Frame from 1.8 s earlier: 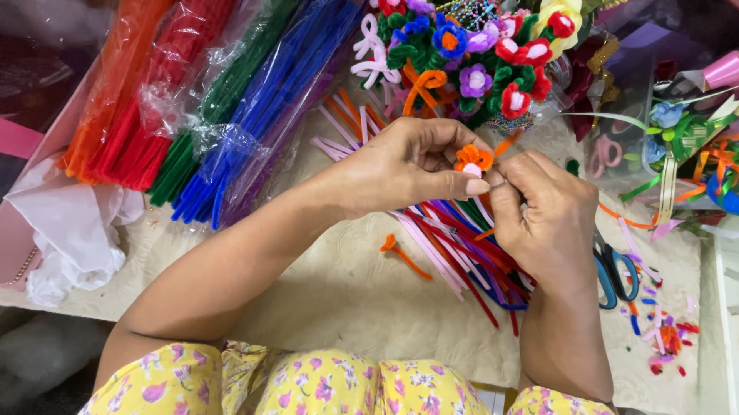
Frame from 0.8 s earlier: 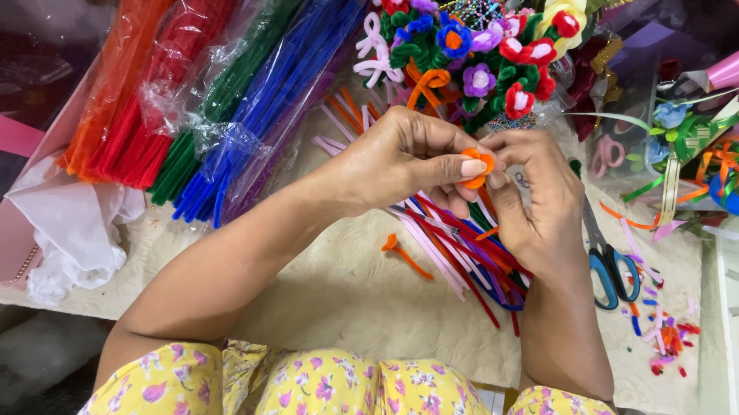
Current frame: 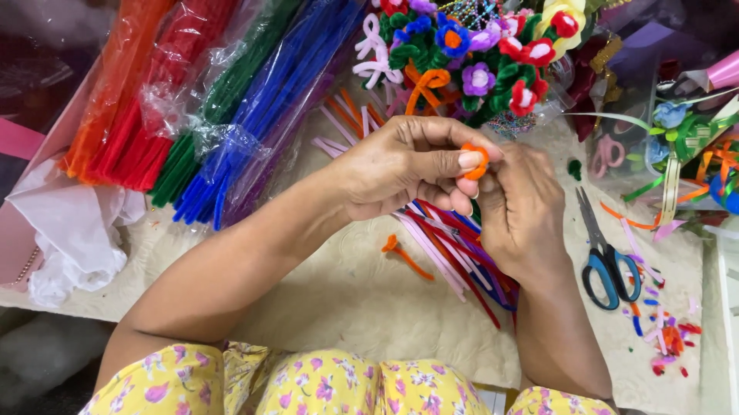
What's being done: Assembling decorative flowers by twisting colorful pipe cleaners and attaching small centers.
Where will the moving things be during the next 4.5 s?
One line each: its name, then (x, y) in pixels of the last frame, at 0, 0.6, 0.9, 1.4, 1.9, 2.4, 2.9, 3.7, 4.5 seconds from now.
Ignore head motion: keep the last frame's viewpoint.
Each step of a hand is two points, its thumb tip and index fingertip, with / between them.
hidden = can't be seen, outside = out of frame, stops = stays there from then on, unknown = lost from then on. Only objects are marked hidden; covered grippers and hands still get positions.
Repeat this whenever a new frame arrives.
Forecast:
orange pipe cleaner flower with pink center: (473, 161) (487, 173) (484, 179) (458, 227) (439, 208) (441, 213) (444, 207) (477, 207) (438, 223)
left hand: (468, 162)/(495, 151) (471, 134)/(507, 153) (482, 174)/(491, 173) (456, 226)/(466, 218) (438, 208)/(448, 192) (441, 215)/(443, 204) (442, 212)/(460, 181) (434, 215)/(462, 186) (455, 249)/(466, 223)
right hand: (485, 172)/(475, 164) (493, 183)/(475, 187) (485, 184)/(471, 197) (461, 224)/(438, 234) (477, 211)/(474, 198) (466, 227)/(457, 207) (469, 225)/(453, 200) (489, 231)/(466, 231) (459, 236)/(435, 223)

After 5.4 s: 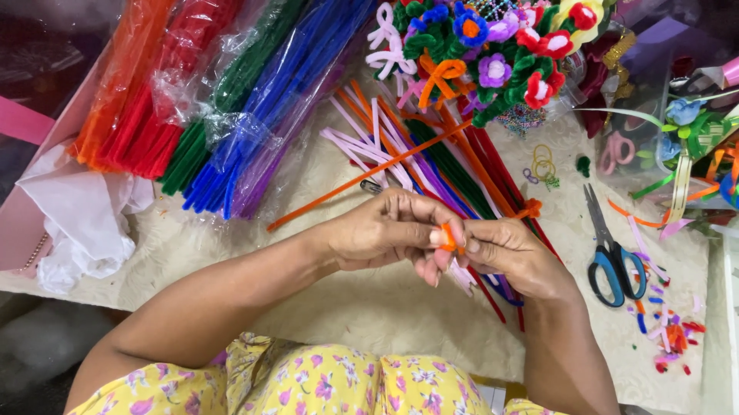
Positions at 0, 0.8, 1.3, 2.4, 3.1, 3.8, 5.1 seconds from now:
orange pipe cleaner flower with pink center: (448, 239) (439, 208) (490, 170) (427, 182) (394, 149) (396, 150) (386, 142)
blue and black scissors: (607, 246) (607, 246) (607, 246) (607, 246) (607, 246) (604, 246) (537, 288)
light pink pipe cleaner: hidden hidden hidden (472, 294) (424, 260) (423, 251) (434, 260)
orange pipe cleaner petal piece with stem: (531, 209) (531, 209) (531, 209) (531, 209) (518, 189) (398, 205) (398, 205)
left hand: (444, 239)/(465, 240) (437, 209)/(456, 206) (431, 186)/(438, 177) (446, 204)/(445, 193) (406, 162)/(417, 160) (400, 173)/(409, 167) (397, 169)/(402, 156)
right hand: (462, 240)/(457, 262) (453, 215)/(445, 236) (510, 191)/(498, 196) (436, 225)/(438, 216) (497, 218)/(493, 211) (609, 284)/(625, 263) (523, 325)/(511, 292)

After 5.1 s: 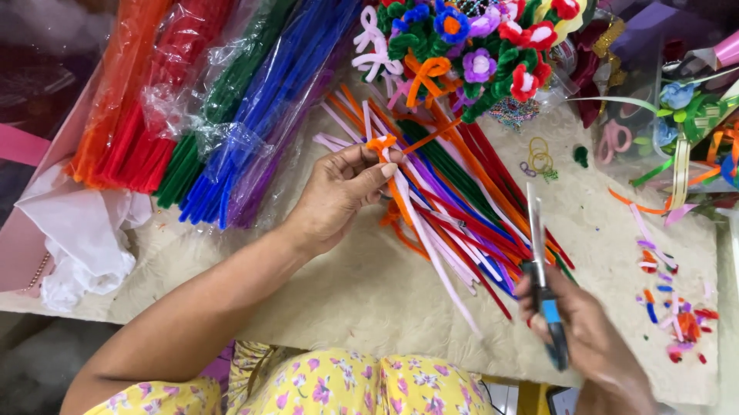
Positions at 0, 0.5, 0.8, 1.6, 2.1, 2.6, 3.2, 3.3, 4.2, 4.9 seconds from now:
orange pipe cleaner flower with pink center: (381, 144) (381, 148) (388, 160) (386, 169) (390, 179) (390, 179) (382, 171) (377, 166) (379, 143) (386, 163)
blue and black scissors: (542, 282) (448, 271) (440, 264) (439, 250) (436, 241) (434, 239) (438, 234) (440, 233) (523, 205) (512, 184)
light pink pipe cleaner: (436, 259) (445, 232) (455, 241) (499, 264) (495, 248) (481, 245) stops
left hand: (393, 170)/(398, 157) (399, 174)/(402, 163) (405, 185)/(411, 174) (411, 193)/(412, 183) (418, 197)/(416, 189) (416, 198)/(416, 192) (407, 189)/(406, 183) (398, 185)/(396, 179) (387, 161)/(381, 166) (382, 178)/(375, 180)
right hand: (530, 321)/(516, 288) (462, 308)/(441, 307) (444, 295)/(430, 290) (434, 283)/(424, 267) (427, 273)/(423, 267) (424, 266)/(427, 278) (434, 260)/(424, 273) (440, 260)/(425, 272) (519, 218)/(545, 210) (495, 212)/(498, 203)

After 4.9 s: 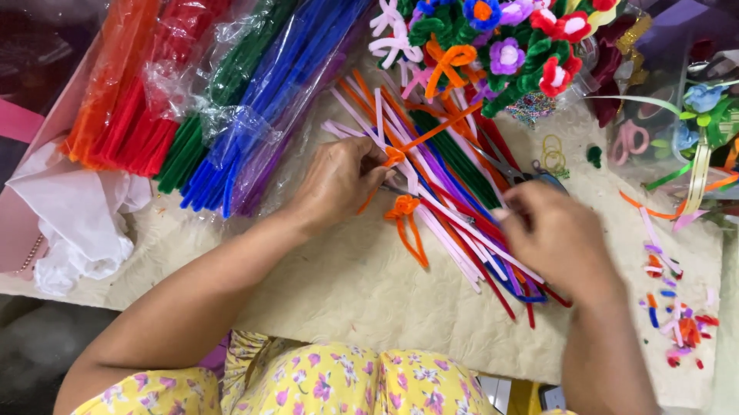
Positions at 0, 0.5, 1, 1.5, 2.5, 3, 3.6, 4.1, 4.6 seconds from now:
light pink pipe cleaner: (485, 242) (441, 205) (464, 183) (454, 208) (437, 193) (436, 202) (474, 170) (527, 155) (530, 164)
left hand: (390, 171)/(382, 173) (408, 225)/(407, 196) (417, 205)/(421, 196) (425, 195)/(428, 191) (420, 181)/(428, 176) (423, 189)/(433, 183) (453, 164)/(460, 151) (509, 148)/(494, 146) (500, 168)/(489, 171)
right hand: (504, 211)/(507, 201) (457, 223)/(463, 216) (481, 206)/(481, 206) (473, 213)/(467, 217) (452, 209)/(448, 216) (448, 210)/(442, 221) (491, 184)/(486, 187) (557, 162)/(548, 171) (575, 163)/(563, 173)

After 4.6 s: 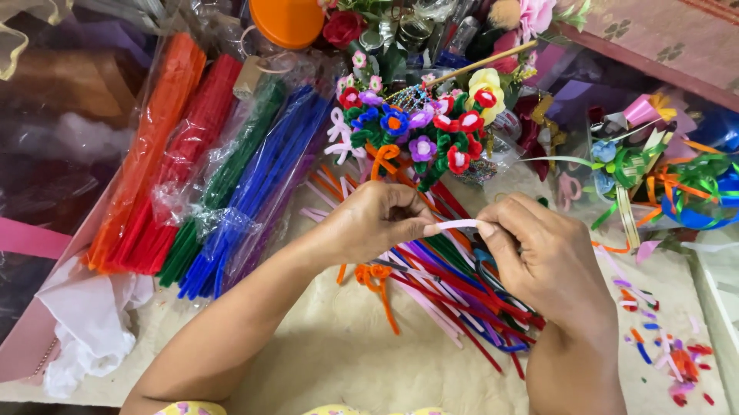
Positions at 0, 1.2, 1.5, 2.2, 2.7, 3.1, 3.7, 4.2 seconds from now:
light pink pipe cleaner: (457, 225) (442, 211) (454, 217) (450, 210) (440, 213) (443, 209) (439, 214) (435, 213)
left hand: (437, 230)/(431, 234) (435, 194)/(430, 201) (438, 205)/(435, 217) (435, 196)/(442, 201) (436, 198)/(441, 201) (438, 195)/(439, 185) (434, 202)/(442, 191) (433, 199)/(440, 190)
right hand: (488, 220)/(483, 229) (457, 229)/(448, 230) (476, 223)/(472, 235) (469, 219)/(459, 233) (448, 222)/(444, 235) (455, 213)/(446, 225) (450, 218)/(441, 223) (440, 213)/(439, 226)

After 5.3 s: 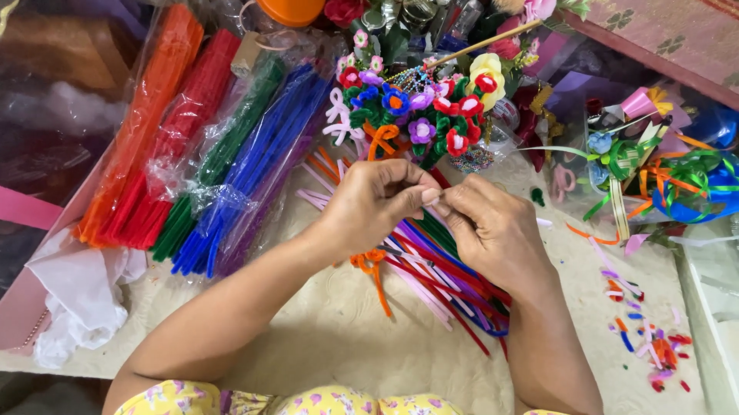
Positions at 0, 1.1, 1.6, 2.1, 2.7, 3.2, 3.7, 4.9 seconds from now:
light pink pipe cleaner: (440, 206) (435, 212) (443, 196) (462, 189) (467, 188) (480, 179) (491, 175) (481, 169)
orange pipe cleaner petal piece with stem: (374, 261) (374, 261) (374, 261) (383, 297) (368, 302) (461, 200) (465, 181) (455, 183)
left hand: (441, 194)/(444, 189) (434, 205)/(438, 213) (431, 190)/(443, 186) (394, 277)/(380, 254) (352, 267)/(357, 273) (422, 194)/(458, 184) (444, 182)/(460, 156) (446, 185)/(457, 162)
right hand: (439, 201)/(440, 214) (439, 201)/(435, 216) (454, 203)/(448, 209) (477, 203)/(475, 201) (481, 202)/(479, 200) (487, 192)/(490, 199) (481, 191)/(479, 197) (467, 199)/(471, 207)

